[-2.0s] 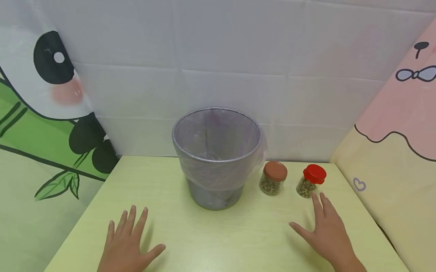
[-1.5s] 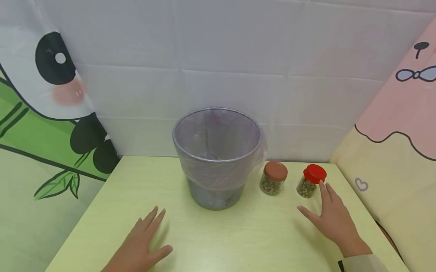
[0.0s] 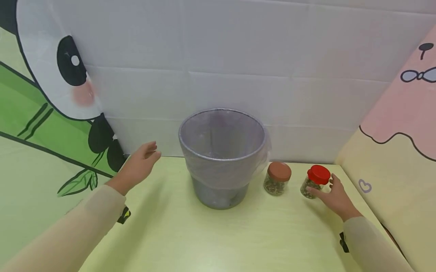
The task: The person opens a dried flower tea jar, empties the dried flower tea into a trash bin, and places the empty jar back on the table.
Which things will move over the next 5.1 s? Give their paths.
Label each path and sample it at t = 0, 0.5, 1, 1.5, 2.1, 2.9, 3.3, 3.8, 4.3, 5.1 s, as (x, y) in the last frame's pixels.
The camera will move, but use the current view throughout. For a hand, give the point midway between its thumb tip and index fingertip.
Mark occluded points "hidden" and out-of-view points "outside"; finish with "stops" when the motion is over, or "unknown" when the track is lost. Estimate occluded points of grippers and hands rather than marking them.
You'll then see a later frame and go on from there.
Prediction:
clear jar of dried flower tea: (313, 185) (313, 185) (313, 186) (311, 185) (310, 185) (307, 183) (303, 178) (304, 179) (298, 181) (271, 189)
bright red jar lid: (319, 174) (319, 174) (319, 175) (318, 175) (317, 174) (314, 172) (310, 166) (312, 167) (307, 169) (278, 176)
left hand: (154, 146) (155, 124) (176, 126) (179, 127) stops
right hand: (314, 180) (312, 179) (305, 178) (301, 176) (299, 176) (298, 174) (295, 169) (296, 169) (288, 171) (261, 182)

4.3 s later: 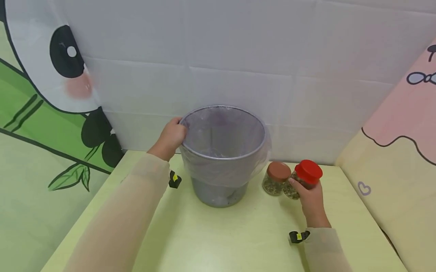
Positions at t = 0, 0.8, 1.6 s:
clear jar of dried flower tea: (299, 184) (272, 191) (254, 199)
bright red jar lid: (309, 172) (280, 179) (258, 186)
right hand: (289, 173) (261, 183) (241, 193)

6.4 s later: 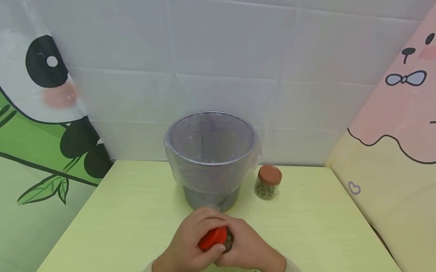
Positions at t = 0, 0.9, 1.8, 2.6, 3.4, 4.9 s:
clear jar of dried flower tea: (225, 239) (224, 237) (224, 231) (226, 244) (223, 239) (224, 230)
bright red jar lid: (213, 237) (213, 232) (212, 223) (213, 243) (207, 231) (158, 193)
left hand: (219, 232) (217, 225) (215, 212) (219, 235) (210, 223) (159, 185)
right hand: (203, 240) (205, 238) (206, 230) (204, 245) (203, 239) (210, 234)

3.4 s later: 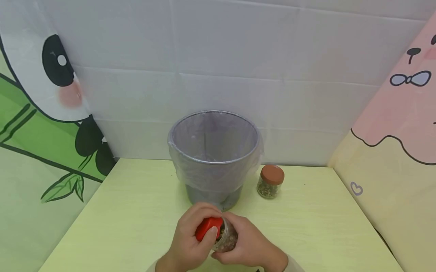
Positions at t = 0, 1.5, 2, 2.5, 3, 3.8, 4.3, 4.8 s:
clear jar of dried flower tea: (225, 236) (226, 227) (226, 225) stops
bright red jar lid: (208, 228) (163, 189) (160, 170) (162, 174) (161, 176) (163, 188) stops
left hand: (211, 220) (163, 183) (159, 167) (159, 172) (159, 176) (165, 183) stops
right hand: (205, 236) (212, 231) (213, 229) stops

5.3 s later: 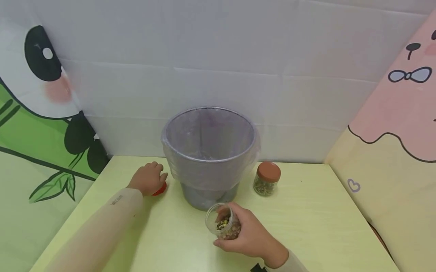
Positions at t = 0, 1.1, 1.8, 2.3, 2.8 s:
left hand: (158, 172) (153, 117) (162, 114) (170, 125) unknown

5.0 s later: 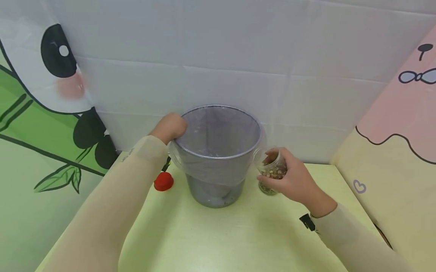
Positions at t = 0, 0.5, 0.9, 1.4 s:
clear jar of dried flower tea: (271, 165) (272, 133) (273, 116) hidden
right hand: (256, 166) (259, 139) (263, 125) unknown

